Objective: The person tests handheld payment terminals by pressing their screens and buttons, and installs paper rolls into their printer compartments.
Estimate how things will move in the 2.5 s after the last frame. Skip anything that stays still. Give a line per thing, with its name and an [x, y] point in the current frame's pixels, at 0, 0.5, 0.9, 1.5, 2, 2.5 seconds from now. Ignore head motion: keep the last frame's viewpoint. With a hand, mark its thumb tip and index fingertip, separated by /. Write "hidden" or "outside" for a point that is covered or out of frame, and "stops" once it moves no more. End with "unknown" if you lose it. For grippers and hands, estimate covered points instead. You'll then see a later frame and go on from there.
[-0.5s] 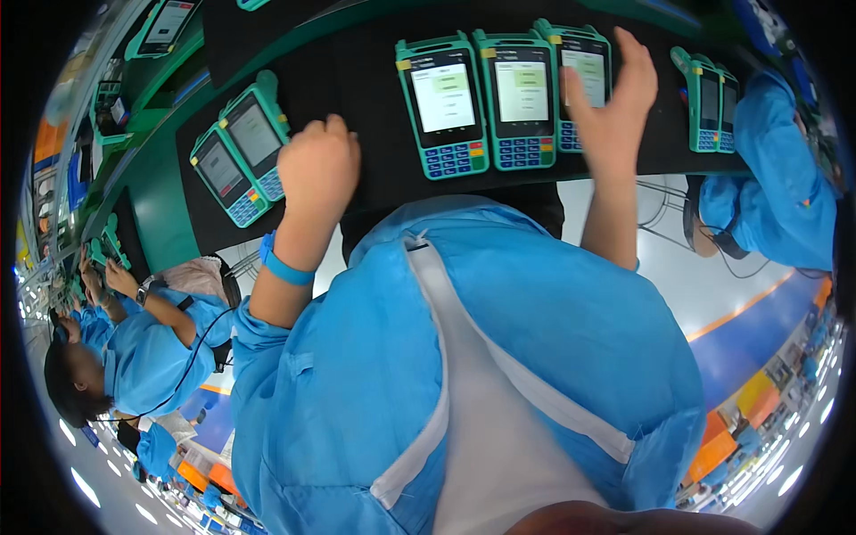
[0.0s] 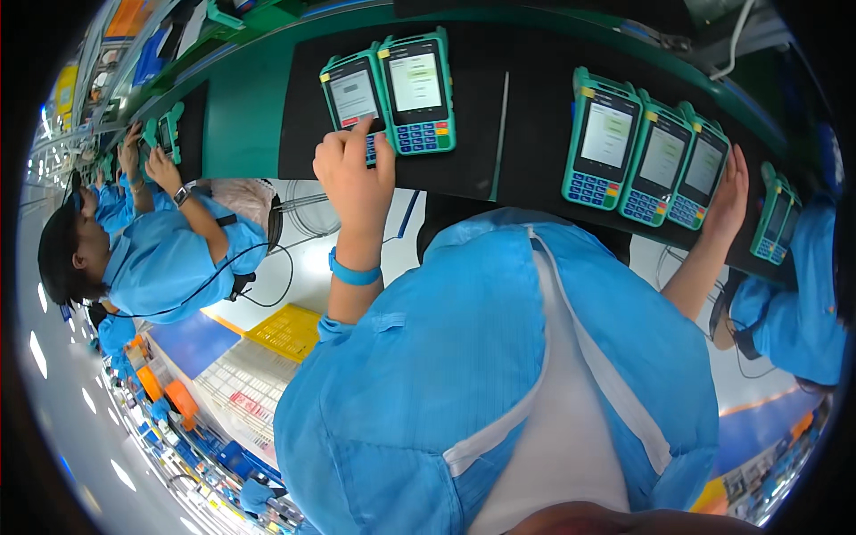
left hand: [382, 140]/[375, 119] [433, 116]/[424, 84] [432, 109]/[420, 77] outside outside outside
right hand: [743, 173]/[735, 146] [739, 173]/[732, 150] [733, 171]/[727, 147] [718, 156]/[713, 135] [711, 155]/[706, 134] [709, 153]/[705, 131]

